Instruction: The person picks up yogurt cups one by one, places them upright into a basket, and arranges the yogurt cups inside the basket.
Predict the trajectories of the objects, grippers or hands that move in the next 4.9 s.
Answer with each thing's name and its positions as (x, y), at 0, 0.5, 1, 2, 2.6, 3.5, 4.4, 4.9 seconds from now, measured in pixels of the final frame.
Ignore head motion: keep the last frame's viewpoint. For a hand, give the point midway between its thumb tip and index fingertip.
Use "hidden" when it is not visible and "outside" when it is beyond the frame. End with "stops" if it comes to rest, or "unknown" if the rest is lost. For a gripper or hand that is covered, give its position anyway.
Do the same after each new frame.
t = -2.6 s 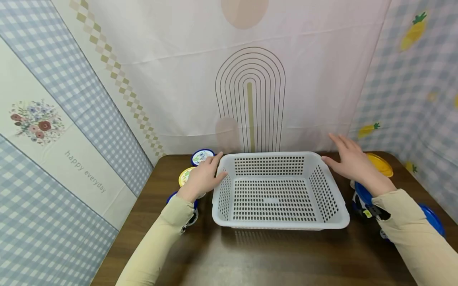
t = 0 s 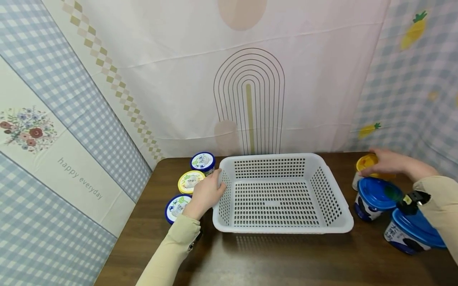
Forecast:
yogurt cup with triangular yellow lid: (366, 171) (365, 170) (363, 170) (363, 154) (344, 137) (280, 147) (261, 163) (260, 163)

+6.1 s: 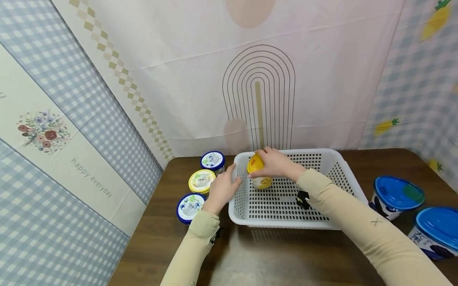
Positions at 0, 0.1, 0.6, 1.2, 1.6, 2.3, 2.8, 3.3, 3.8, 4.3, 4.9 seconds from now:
yogurt cup with triangular yellow lid: (259, 172) (258, 172) (253, 176) (250, 179) (250, 179) (249, 179) (249, 179) (249, 178) (249, 178) (252, 174) (253, 176)
right hand: (253, 164) (252, 164) (246, 169) (243, 171) (243, 171) (243, 171) (242, 170) (242, 170) (242, 169) (246, 160) (264, 149)

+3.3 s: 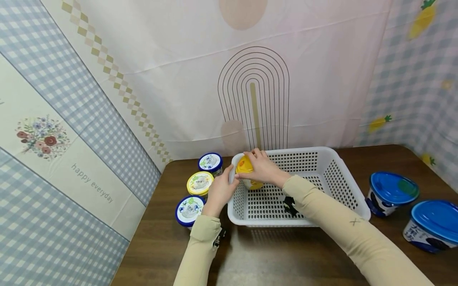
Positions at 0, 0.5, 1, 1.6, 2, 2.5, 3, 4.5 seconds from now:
right hand: (242, 164) (242, 164) (246, 154) (263, 141) (287, 143) (326, 150) (372, 156) unknown

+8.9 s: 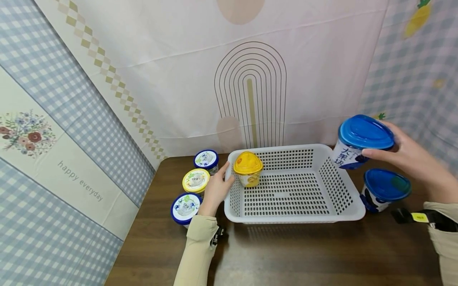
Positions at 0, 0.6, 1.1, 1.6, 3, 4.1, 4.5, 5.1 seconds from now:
yogurt cup with triangular blue lid: (361, 141) (328, 135) (307, 138) (294, 143) (282, 160) (278, 172) (276, 176) (276, 172)
right hand: (369, 132) (338, 125) (315, 129) (302, 135) (285, 154) (280, 166) (280, 169) unknown

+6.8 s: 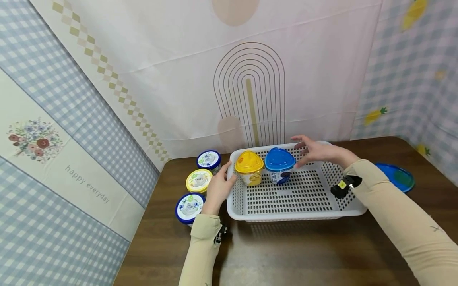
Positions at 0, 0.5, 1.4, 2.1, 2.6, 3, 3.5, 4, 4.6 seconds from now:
yogurt cup with triangular blue lid and green sticker: (395, 180) (395, 180) (395, 180) (395, 180) (395, 180) (383, 184) (379, 183) (378, 182) (375, 181)
right hand: (294, 152) (310, 142) (374, 143) (405, 160) (402, 171) (402, 181) stops

